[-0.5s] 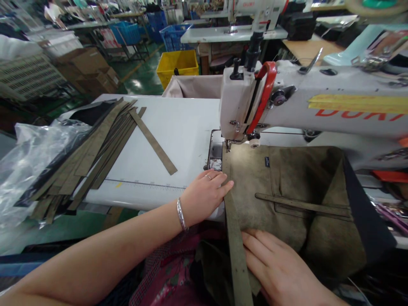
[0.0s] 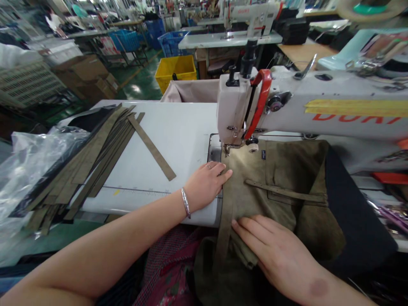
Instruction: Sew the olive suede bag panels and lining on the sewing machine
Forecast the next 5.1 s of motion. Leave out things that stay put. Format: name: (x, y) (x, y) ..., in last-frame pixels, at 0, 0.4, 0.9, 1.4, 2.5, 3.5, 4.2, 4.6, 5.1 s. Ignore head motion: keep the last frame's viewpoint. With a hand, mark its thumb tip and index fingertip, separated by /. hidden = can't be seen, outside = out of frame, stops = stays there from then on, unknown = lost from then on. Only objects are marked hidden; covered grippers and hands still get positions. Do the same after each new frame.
olive suede bag panel with black and taupe lining: (287, 197) (283, 191) (284, 205) (286, 195) (285, 209) (268, 203) (268, 200) (266, 203) (264, 202)
olive suede strip: (226, 208) (229, 199) (222, 204) (221, 204) (224, 200) (222, 177) (222, 187) (221, 180) (224, 176)
left hand: (224, 183)/(233, 173) (224, 172)/(233, 162) (236, 190)/(244, 183) (233, 195)/(252, 191) (207, 245)/(214, 241) (213, 201)/(228, 196) (217, 196)/(226, 196) (227, 195)/(219, 202) (228, 190)/(217, 201)
right hand: (262, 246)/(234, 227) (253, 222)/(234, 209) (370, 214)/(373, 203) (374, 162)/(357, 163) (265, 224)/(244, 208) (241, 223)/(222, 200) (243, 229)/(233, 222) (241, 233)/(230, 220) (241, 232)/(231, 222)

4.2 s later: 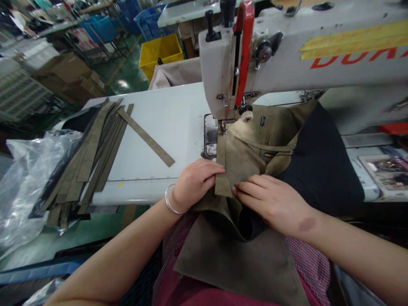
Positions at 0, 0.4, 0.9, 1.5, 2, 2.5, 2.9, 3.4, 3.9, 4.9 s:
olive suede bag panel with black and taupe lining: (268, 170) (267, 173) (264, 172) (268, 166) (267, 161) (265, 167) (262, 167) (258, 166) (256, 162) hidden
olive suede strip: (221, 166) (220, 159) (222, 154) (228, 177) (227, 169) (228, 168) (228, 168) (227, 165) (226, 156) hidden
left hand: (217, 174)/(226, 172) (226, 171)/(219, 180) (227, 166)/(217, 179) (223, 186)/(232, 180) (224, 179)/(230, 174) (223, 178)/(231, 174) (223, 178)/(230, 173) (222, 174)/(231, 170) (221, 162)/(230, 157) unknown
right hand: (246, 201)/(235, 196) (244, 205)/(232, 195) (244, 204)/(234, 197) (247, 202)/(236, 199) (244, 197)/(237, 196) (253, 161)/(245, 148) (248, 155)/(235, 142) (241, 161)/(228, 156) (240, 155)/(227, 150) unknown

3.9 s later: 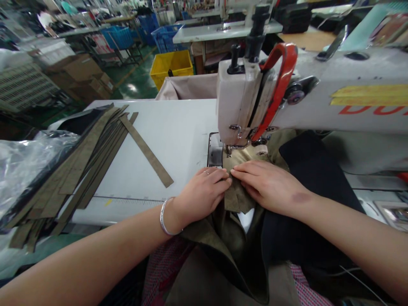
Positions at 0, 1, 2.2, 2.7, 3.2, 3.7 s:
olive suede bag panel with black and taupe lining: (265, 196) hidden (262, 182) (267, 184) (261, 180) (260, 188)
olive suede strip: (231, 183) hidden (226, 171) stops

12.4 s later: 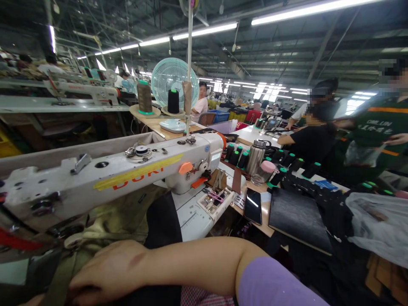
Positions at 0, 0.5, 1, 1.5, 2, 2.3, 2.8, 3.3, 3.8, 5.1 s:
olive suede bag panel with black and taupe lining: (121, 242) (115, 280) (117, 269) (115, 270) (114, 279) (105, 291) (114, 279) (116, 280) (116, 274) (113, 277)
olive suede strip: (62, 276) (67, 277) (59, 296) (54, 297) outside outside outside outside (34, 296) outside
right hand: (71, 305)/(76, 299) (80, 301)/(78, 284) (91, 293)/(85, 300) (84, 294)/(87, 292) (80, 294)/(81, 301) (84, 304)/outside (88, 303)/outside (92, 300)/outside outside (107, 305)/outside

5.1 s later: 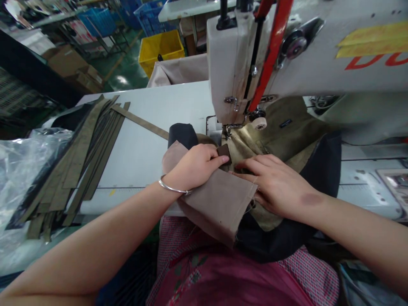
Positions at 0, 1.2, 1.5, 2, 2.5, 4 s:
olive suede bag panel with black and taupe lining: (258, 174) (259, 174) (259, 171) (258, 166) stops
olive suede strip: (225, 153) (227, 158) (226, 156) (225, 150) (225, 146) (228, 144)
left hand: (229, 158)/(217, 171) (225, 175)/(230, 173) (225, 171)/(229, 170) (227, 156)/(224, 162) (226, 150)/(217, 162) (224, 153)/(228, 154)
right hand: (248, 188)/(230, 176) (247, 185)/(233, 170) (245, 179)/(233, 167) (244, 174)/(233, 163) (244, 179)/(232, 168) (243, 161)/(233, 152)

